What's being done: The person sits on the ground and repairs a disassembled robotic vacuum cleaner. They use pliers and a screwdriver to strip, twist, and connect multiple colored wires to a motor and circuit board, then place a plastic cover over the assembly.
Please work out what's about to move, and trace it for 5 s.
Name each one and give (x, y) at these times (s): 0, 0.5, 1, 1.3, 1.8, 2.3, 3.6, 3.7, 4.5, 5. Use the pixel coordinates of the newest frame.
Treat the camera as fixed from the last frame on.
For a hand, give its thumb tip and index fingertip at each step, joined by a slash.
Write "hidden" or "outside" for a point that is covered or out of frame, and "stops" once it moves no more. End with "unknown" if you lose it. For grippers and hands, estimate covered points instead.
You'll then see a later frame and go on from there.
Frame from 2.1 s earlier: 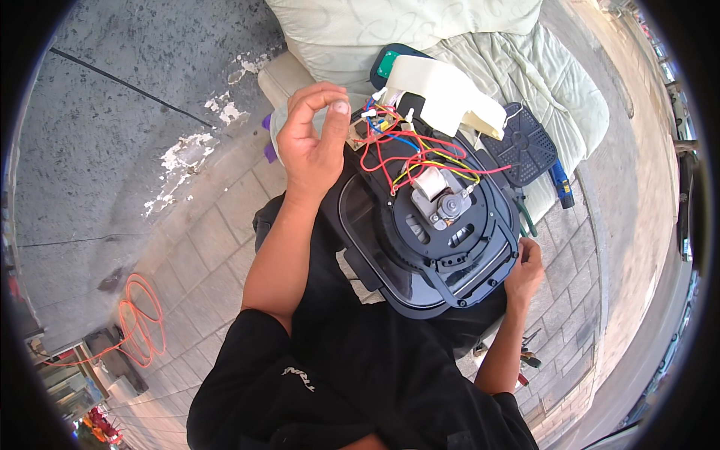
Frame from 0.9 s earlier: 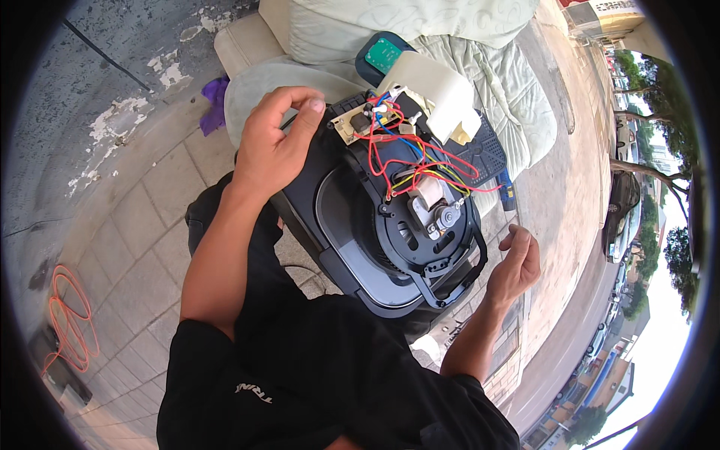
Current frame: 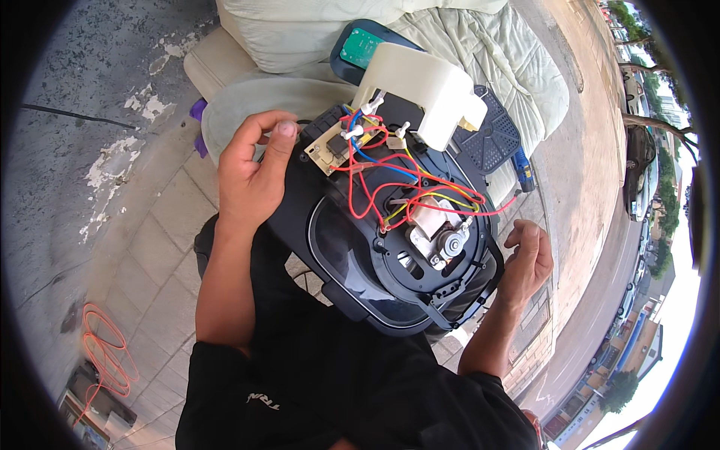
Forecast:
black perforated square tray: (488, 133) (488, 133) (488, 133) (488, 133) (488, 133) (488, 133) (488, 133) (491, 136) (549, 140) (519, 129)
left hand: (289, 126)/(293, 120) (270, 98)/(285, 105) (304, 113)/(313, 107) (306, 114)/(324, 97) (308, 171)/(327, 125) (302, 169)/(319, 125) (176, 198)/(167, 182) (178, 194)/(169, 179) (170, 206)/(162, 187) (167, 205)/(161, 184)
right hand: (532, 225)/(514, 224) (520, 245)/(509, 232) (556, 243)/(551, 227) (558, 210)/(568, 188) (422, 184)/(413, 164) (432, 186)/(426, 167) (496, 163)/(489, 168) (491, 153)/(483, 161) (544, 157)/(540, 152) (517, 149)/(507, 151)

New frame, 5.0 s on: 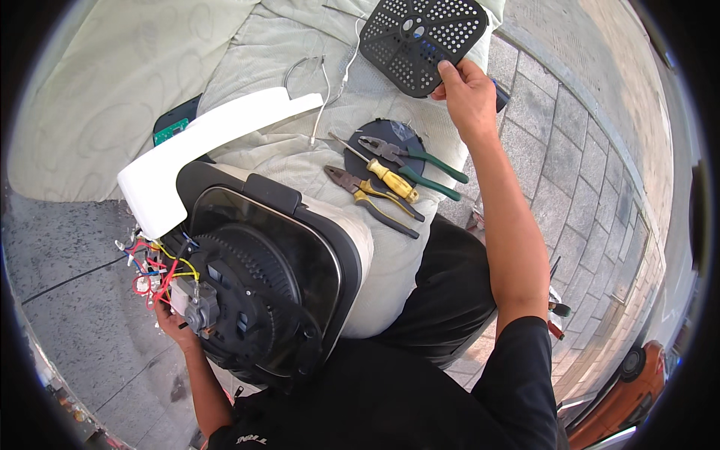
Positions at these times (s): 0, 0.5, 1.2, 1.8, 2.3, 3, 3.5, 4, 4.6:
black perforated square tray: (421, 36) (416, 51) (416, 51) (416, 51) (416, 51) (416, 51) (422, 34) outside (455, 11)
bunch of pliers, yellow screwdriver and dark disc: (389, 164) (391, 162) (387, 160) (370, 164) (348, 189) (360, 201) stops
blue electric screwdriver: (476, 83) (476, 83) (476, 83) (476, 83) (476, 83) (476, 83) (476, 83) (476, 83) (434, 56)
left hand: (172, 299)/(163, 287) (164, 302)/(163, 287) (164, 301)/(159, 284) (166, 304)/(160, 286) (158, 309)/(160, 294) (173, 301)/(165, 289) stops
right hand: (441, 62)/(438, 73) (405, 167)/(435, 142) (405, 182)/(417, 163) (391, 184)/(400, 169) (369, 216)/(375, 200) (459, 111)/(470, 100) (451, 58)/(448, 74) (499, 3)/(498, 20) (470, 94)/(484, 55)

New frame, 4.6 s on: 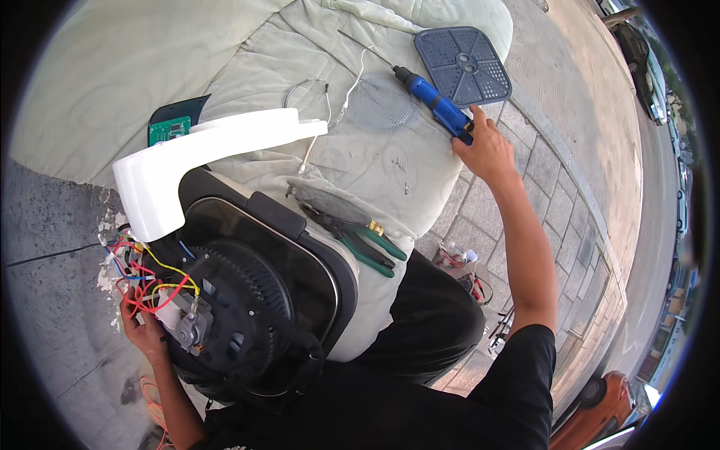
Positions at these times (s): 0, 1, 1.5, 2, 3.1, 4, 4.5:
blue electric screwdriver: (439, 106) (457, 112) stops
round wire mesh guard: (380, 103) (380, 103) (361, 121) (409, 64) (410, 83) stops
left hand: (139, 304)/(129, 289) (158, 294)/(149, 284) (149, 298)/(139, 288) (143, 300)/(134, 290) (135, 305)/(126, 292) stops
right hand: (459, 141)/(478, 107) (449, 129)/(442, 105) (414, 127)/(402, 115) (443, 69)/(449, 58) (379, 123)/(375, 122) (380, 127)/(370, 121) (383, 126)/(370, 118)

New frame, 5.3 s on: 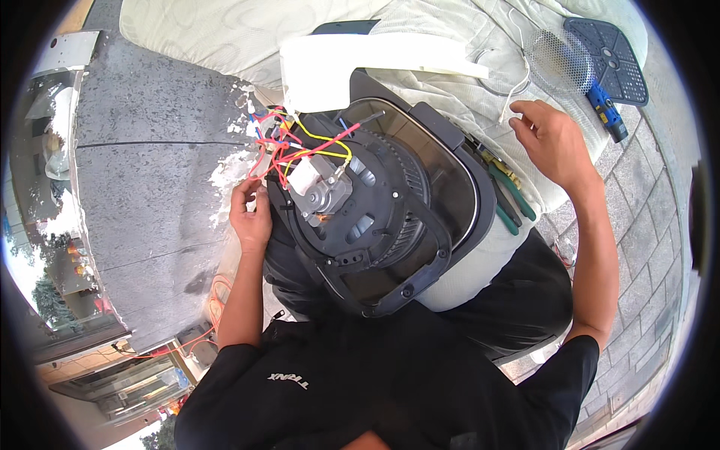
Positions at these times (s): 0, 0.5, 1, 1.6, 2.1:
appliance lid with motor and wiring: (362, 205) (362, 205) (355, 192) (326, 176) (258, 132)
left hand: (261, 190)/(255, 179) (266, 221)/(255, 207) (394, 282)/(388, 270) (286, 246)/(271, 223) (158, 215)/(160, 184)
right hand: (519, 122)/(517, 109) (546, 177)/(546, 161) (553, 185)/(552, 175) (555, 187)/(551, 171) (552, 185)/(549, 178)

